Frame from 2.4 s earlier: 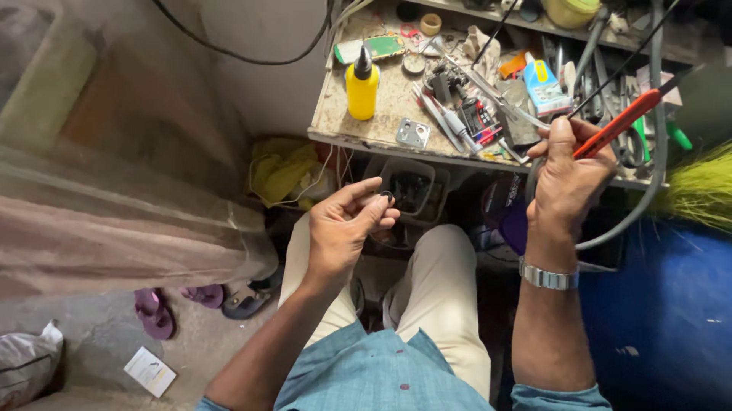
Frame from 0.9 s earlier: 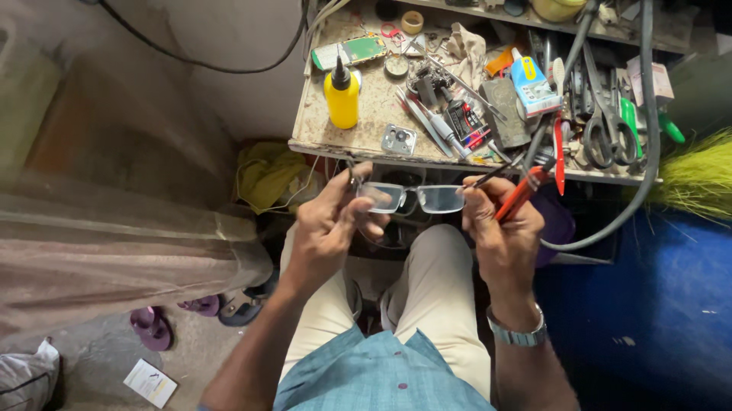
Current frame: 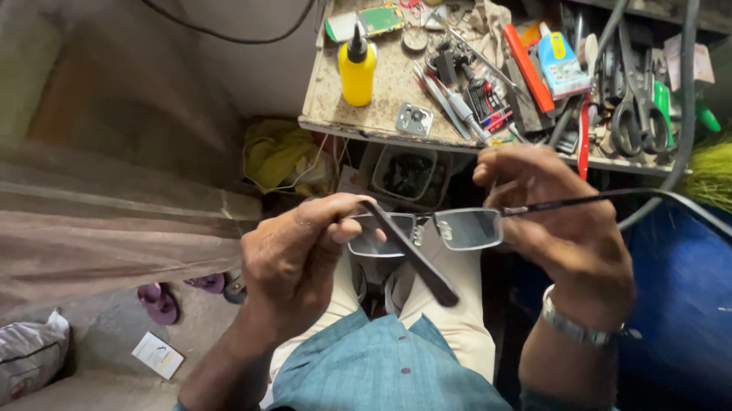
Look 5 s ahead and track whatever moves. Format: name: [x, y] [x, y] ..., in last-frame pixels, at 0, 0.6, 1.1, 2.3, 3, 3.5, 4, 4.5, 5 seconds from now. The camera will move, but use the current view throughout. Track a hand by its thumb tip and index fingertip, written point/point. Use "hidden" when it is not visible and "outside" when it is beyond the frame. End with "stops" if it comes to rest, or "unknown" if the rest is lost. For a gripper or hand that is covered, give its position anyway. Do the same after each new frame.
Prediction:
eyeglasses: [426, 226] [473, 311] hidden hidden hidden hidden hidden hidden hidden
small round black part: [417, 115] [417, 115] [417, 115] [411, 113] [411, 111] [411, 140] [402, 164] [397, 194] [393, 217]
left hand: [355, 223]/[359, 198] [372, 308]/[387, 275] outside [401, 121]/[403, 107] [407, 119]/[403, 108] [403, 139]/[403, 150] [394, 169]/[397, 178] [387, 207]/[391, 189] [376, 236]/[388, 218]
right hand: [508, 227]/[506, 177] [626, 331]/[638, 297] [610, 379]/[623, 356] [412, 124]/[415, 103] [418, 119]/[424, 109] [423, 151]/[411, 137] [416, 170]/[407, 163] [411, 191]/[395, 195] [413, 211]/[394, 208]

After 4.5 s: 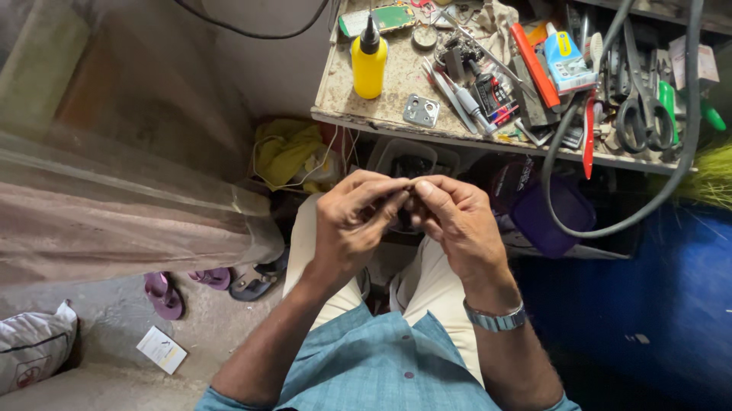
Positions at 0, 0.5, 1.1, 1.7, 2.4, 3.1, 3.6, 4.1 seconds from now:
small round black part: [411, 186] [407, 207] [407, 221] [407, 246] [405, 256] stops
left hand: [401, 198]/[406, 179] [391, 224]/[404, 204] [398, 230]/[395, 217] [394, 245]/[400, 253] [398, 259]/[398, 266] [392, 258]/[393, 267] [392, 255]/[391, 269] [396, 262]/[400, 273]
right hand: [424, 184]/[409, 188] [426, 204]/[407, 201] [419, 223]/[407, 217] [423, 240]/[414, 252] [414, 253]/[406, 260] [403, 271]/[399, 264] [405, 277]/[399, 255] [401, 278]/[404, 257]

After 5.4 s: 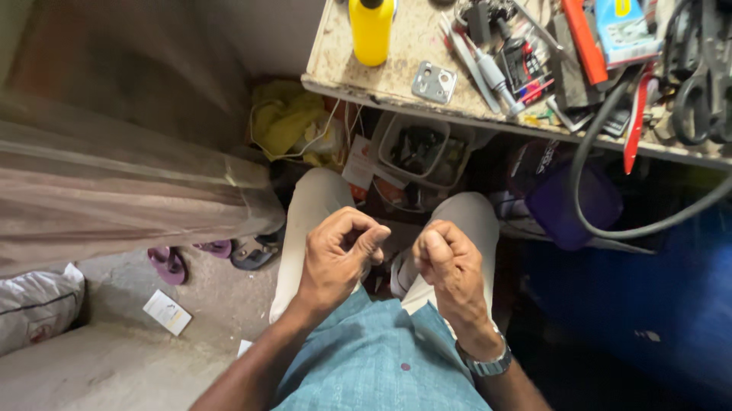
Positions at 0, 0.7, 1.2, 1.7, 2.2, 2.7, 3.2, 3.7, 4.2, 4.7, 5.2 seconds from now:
yellow squeeze bottle with black nozzle: [372, 30] outside outside outside outside [356, 22] stops
small round black part: hidden hidden hidden hidden hidden [464, 233] [431, 260] [435, 268] [432, 270] [427, 268] [419, 265]
left hand: [385, 231]/[381, 236] [398, 7]/outside outside [403, 7]/outside outside [380, 130]/[362, 100] [428, 271]/[431, 250] [434, 279]/[432, 257] [430, 280]/[428, 259] [427, 278]/[423, 260] [411, 267]/[422, 260]
right hand: [431, 237]/[424, 252] [457, 240]/[449, 235] [460, 245]/[456, 239] [461, 245]/[455, 240] [469, 246]/[458, 248] [459, 236]/[453, 243] [447, 263]/[426, 271] [461, 263]/[438, 270] [446, 275]/[435, 277] [451, 276]/[432, 272] [427, 281]/[422, 264]

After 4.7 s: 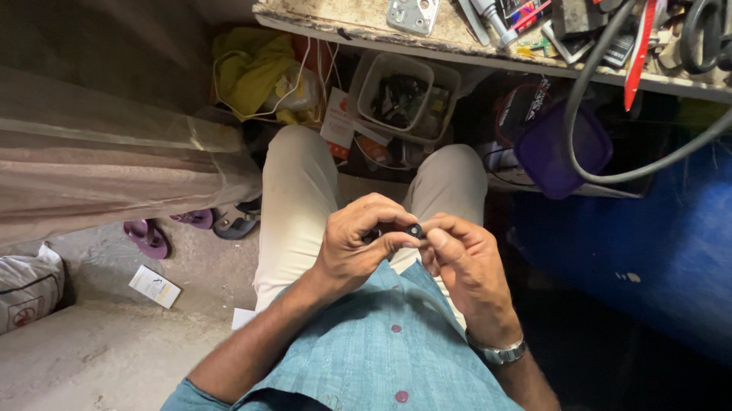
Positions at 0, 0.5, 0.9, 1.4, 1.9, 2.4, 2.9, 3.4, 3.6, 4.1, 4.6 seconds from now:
small round black part: [415, 229] [407, 227] [395, 221] [392, 221] [396, 220] [402, 226] [404, 224] [404, 224] [404, 223] [405, 223] [416, 239]
left hand: [415, 239]/[410, 222] [398, 229]/[410, 222] [380, 225]/[401, 225] [376, 223]/[402, 228] [379, 222]/[403, 229] [388, 230]/[402, 232] [407, 233]/[396, 215] [407, 238]/[400, 219] [409, 243]/[402, 220] [406, 231]/[397, 212] [421, 253]/[413, 233]
right hand: [439, 235]/[420, 233] [415, 242]/[409, 225] [400, 242]/[400, 223] [400, 238]/[402, 220] [404, 235]/[404, 218] [417, 221]/[402, 221] [418, 225]/[404, 230] [413, 229]/[404, 230] [412, 228]/[404, 233] [423, 227]/[409, 238] [435, 238]/[420, 244]

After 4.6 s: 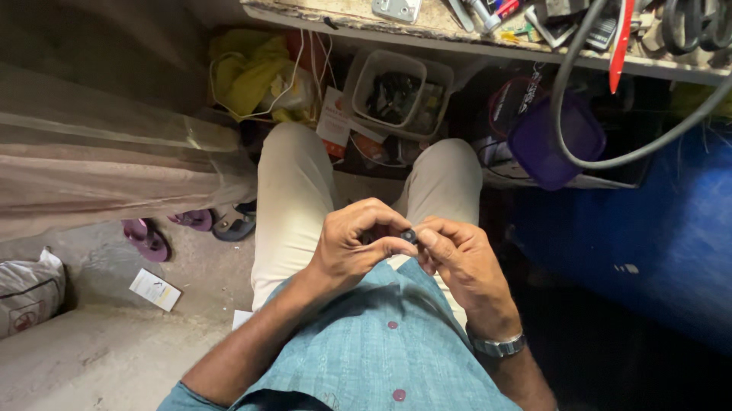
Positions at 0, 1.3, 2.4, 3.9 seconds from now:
left hand: [413, 249]/[405, 230] [408, 239]/[399, 218] outside outside
right hand: [428, 234]/[413, 240] [417, 223]/[409, 206] [498, 192]/[494, 185] [452, 200]/[446, 201]

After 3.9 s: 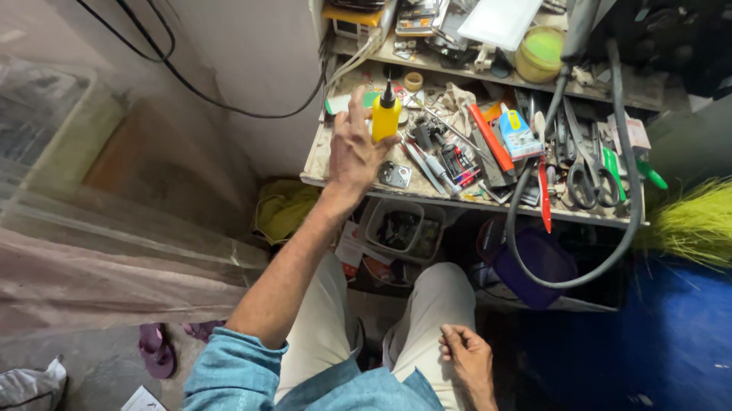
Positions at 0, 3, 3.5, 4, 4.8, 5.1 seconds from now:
yellow squeeze bottle with black nozzle: [385, 118] [330, 131] stops
small round black part: hidden hidden hidden [425, 336] [410, 370] [400, 380]
left hand: [406, 140]/[361, 86] outside [10, 257]/[24, 272] [51, 343]/[50, 354] [352, 408]/[349, 381] [392, 399]/[391, 367]
right hand: [445, 330]/[441, 330] [422, 299]/[418, 293] [411, 318]/[411, 307] [430, 339]/[427, 322] [428, 366]/[407, 354] [420, 375]/[398, 363]

